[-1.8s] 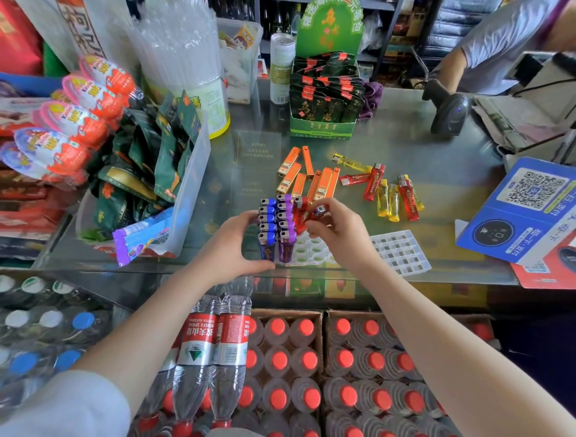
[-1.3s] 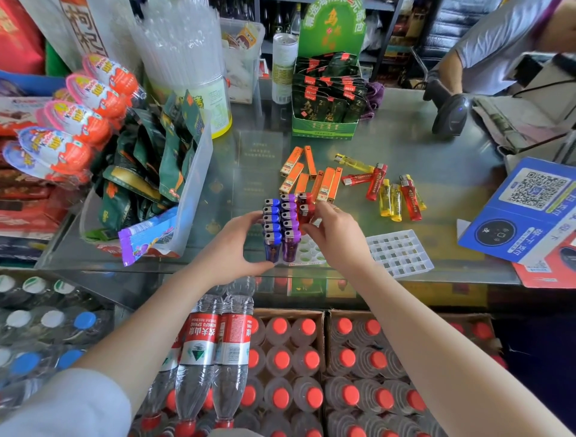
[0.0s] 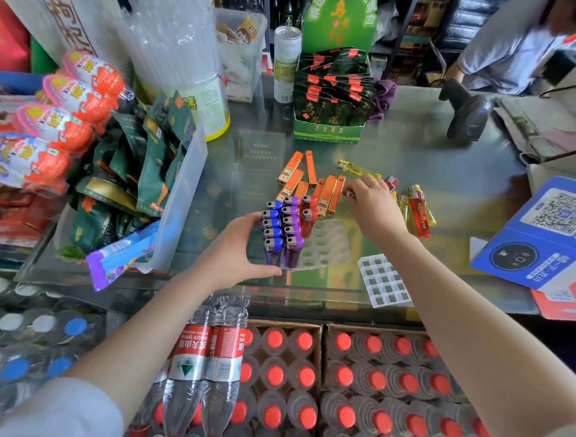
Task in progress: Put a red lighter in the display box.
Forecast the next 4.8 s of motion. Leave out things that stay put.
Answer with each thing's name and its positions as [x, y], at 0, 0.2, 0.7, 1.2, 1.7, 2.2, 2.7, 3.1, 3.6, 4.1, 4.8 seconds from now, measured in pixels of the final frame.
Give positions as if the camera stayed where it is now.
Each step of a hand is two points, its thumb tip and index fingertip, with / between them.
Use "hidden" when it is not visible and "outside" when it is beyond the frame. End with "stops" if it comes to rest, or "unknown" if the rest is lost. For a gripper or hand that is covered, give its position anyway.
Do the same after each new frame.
red lighter: [351, 193] [348, 210] [309, 255] [304, 241] [297, 235] [301, 230] stops
red lighter: [390, 184] [390, 184] [390, 184] [390, 184] [390, 184] [374, 198] [358, 187] [339, 218] [310, 253] [298, 258] [307, 259]
clear lighter display tray with oval holes: [311, 246] [307, 253] [293, 270] [292, 270] [292, 267] [308, 247] [310, 246] [303, 253] [293, 268] [290, 267] [293, 262]
left hand: [283, 270]/[277, 215] [278, 276]/[269, 219] [271, 289]/[269, 241] [269, 285]/[265, 232] [269, 283]/[265, 227] [278, 268]/[276, 217] [278, 266]/[279, 220] [275, 273]/[274, 225] [268, 286]/[266, 233] [269, 286]/[268, 231] [270, 280]/[265, 224]
right hand: [356, 193]/[350, 186] [347, 192]/[345, 191] [313, 237]/[316, 228] [294, 239]/[307, 218] [292, 241]/[306, 207] [375, 203]/[376, 198] [363, 199]/[374, 189] [321, 237]/[327, 215] [297, 253]/[305, 245] [289, 259]/[303, 243] [297, 249]/[301, 254]

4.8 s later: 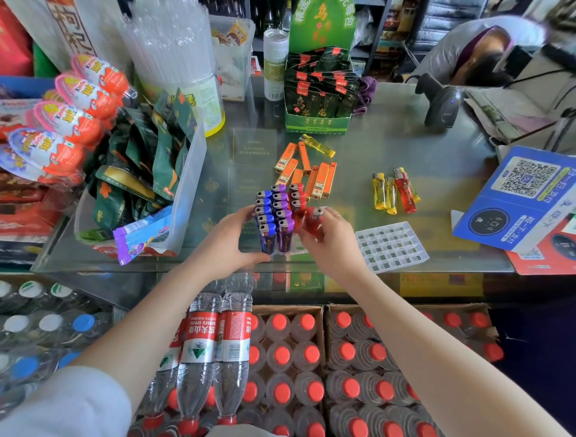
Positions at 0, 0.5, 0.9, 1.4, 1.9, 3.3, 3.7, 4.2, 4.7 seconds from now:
red lighter: [312, 222] [315, 220] [304, 217] [302, 224] [297, 215] stops
red lighter: [405, 192] [405, 192] [405, 192] [405, 192] [403, 186] [372, 186] [325, 224] [302, 225] [289, 232]
clear lighter display tray with oval holes: [295, 239] [297, 239] [295, 239] [297, 236] [315, 227] [308, 235] [295, 237] [290, 237] [288, 235]
left hand: [275, 256]/[268, 206] [275, 257]/[266, 206] [275, 257]/[269, 210] [275, 251]/[271, 206] [289, 245]/[286, 200] [283, 251]/[277, 210] [272, 254]/[263, 212] [269, 255]/[255, 209] [268, 257]/[259, 211]
right hand: [299, 227]/[302, 229] [303, 229]/[304, 227] [299, 233]/[308, 220] [295, 234]/[307, 223] [409, 193]/[409, 188] [368, 193]/[373, 190] [312, 227]/[320, 219] [295, 227]/[296, 230] [280, 243]/[300, 234]

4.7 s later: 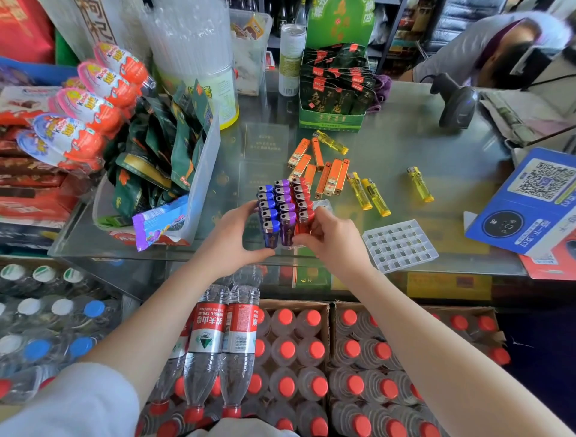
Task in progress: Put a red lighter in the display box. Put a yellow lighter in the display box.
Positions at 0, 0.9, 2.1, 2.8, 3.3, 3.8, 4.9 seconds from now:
yellow lighter: [376, 197] [372, 187] [335, 195] [339, 182] stops
yellow lighter: [360, 191] [360, 191] [360, 191] [352, 189] [356, 180] [339, 196] [335, 198]
clear lighter display tray with oval holes: [300, 229] [305, 227] [309, 232] [308, 232] [312, 230] stops
left hand: [280, 251]/[272, 204] [281, 243]/[280, 200] [285, 246]/[282, 202] [284, 248]/[278, 200] [288, 250]/[277, 200] [291, 249]/[283, 201] [290, 246]/[281, 196]
right hand: [292, 237]/[312, 229] [376, 196]/[379, 194] [325, 202]/[329, 199] [354, 186]/[361, 182] [348, 194]/[350, 195] [334, 206]/[333, 201] [329, 202]/[339, 202]

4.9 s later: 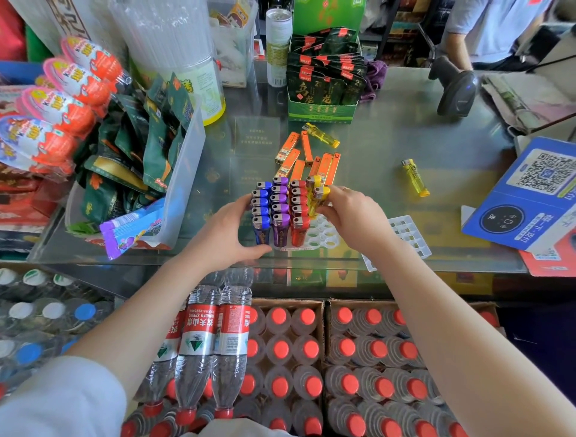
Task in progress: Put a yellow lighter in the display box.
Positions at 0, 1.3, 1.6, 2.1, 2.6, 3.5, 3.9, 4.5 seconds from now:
yellow lighter: [318, 198] [313, 176] stops
yellow lighter: [416, 178] [350, 170] [334, 194] [318, 197] [306, 184] stops
yellow lighter: [321, 135] [321, 135] [321, 135] [321, 135] [320, 132] [326, 127] [321, 198] [307, 202]
clear lighter display tray with oval holes: [300, 230] [314, 215] [306, 222] [301, 222] [289, 207] [289, 205] [290, 211] [291, 212]
left hand: [275, 248]/[266, 195] [288, 237]/[283, 192] [283, 243]/[274, 197] [279, 241]/[273, 198] [267, 232]/[260, 187] stops
right hand: [316, 201]/[327, 199] [346, 180]/[348, 171] [325, 206]/[332, 202] [314, 206]/[323, 202] [330, 150]/[319, 152] [317, 133]/[322, 137] [310, 206]/[315, 210] [299, 208]/[313, 202]

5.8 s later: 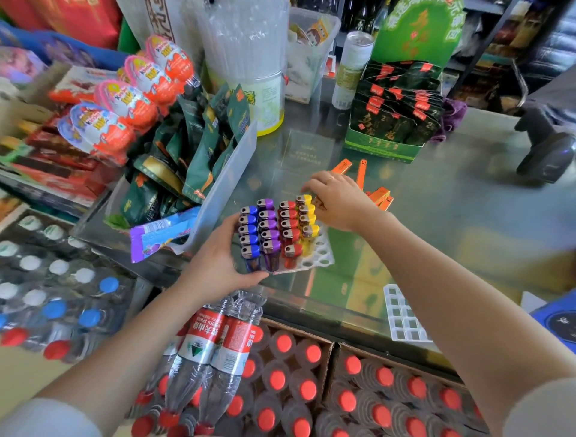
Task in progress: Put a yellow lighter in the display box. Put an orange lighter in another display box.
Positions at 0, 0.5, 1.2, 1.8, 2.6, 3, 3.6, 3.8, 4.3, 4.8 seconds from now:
clear lighter display tray with oval holes: [288, 248] [289, 230] [301, 162] [302, 142] stops
clear square-grid display tray: [418, 314] [418, 314] [418, 314] [418, 314] [388, 301] [325, 269] [318, 238] [318, 239] [315, 259] [305, 264]
orange lighter: [362, 174] [362, 174] [362, 174] [362, 174] [362, 174] [362, 174] [391, 167] [374, 166] [336, 222] [307, 227]
left hand: [272, 275]/[259, 214] [278, 252]/[267, 199] [278, 166]/[276, 137] [284, 171]/[282, 149] [324, 292]/[321, 248] [305, 292]/[306, 232] [300, 270]/[294, 210] [300, 270]/[296, 216] [295, 289]/[293, 230] [287, 289]/[283, 234]
right hand: [313, 203]/[302, 186] [328, 234]/[330, 220] [318, 182]/[325, 175] [316, 160]/[324, 151] [379, 271]/[374, 264] [320, 235]/[322, 232] [383, 173]/[394, 182] [375, 174]/[381, 185] [326, 228]/[318, 214] [300, 237]/[291, 222]

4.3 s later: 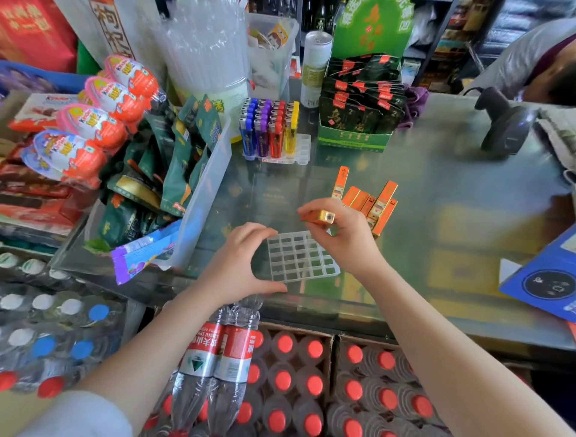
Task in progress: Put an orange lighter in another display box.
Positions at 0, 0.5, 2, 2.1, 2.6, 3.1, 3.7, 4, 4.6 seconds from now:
clear square-grid display tray: [302, 256] [293, 261] [292, 251] [293, 248] [292, 249] [289, 257] stops
orange lighter: [318, 217] [291, 226] [270, 223] stops
orange lighter: [340, 183] [340, 183] [340, 183] [338, 183] [312, 183] [294, 229] [293, 235] [292, 223] [277, 221]
left hand: [287, 288]/[278, 230] [278, 289]/[269, 236] [277, 277]/[264, 217] [275, 273]/[261, 206] [272, 272]/[269, 221] [275, 282]/[264, 227] [274, 282]/[263, 229] [270, 280]/[263, 227] [269, 278]/[266, 224]
right hand: [310, 225]/[299, 212] [285, 236]/[274, 223] [314, 193]/[316, 193] [346, 176]/[344, 181] [315, 193]/[320, 193] [286, 240]/[292, 231] [275, 227]/[283, 229] [289, 224]/[291, 211] [277, 223]/[276, 210]

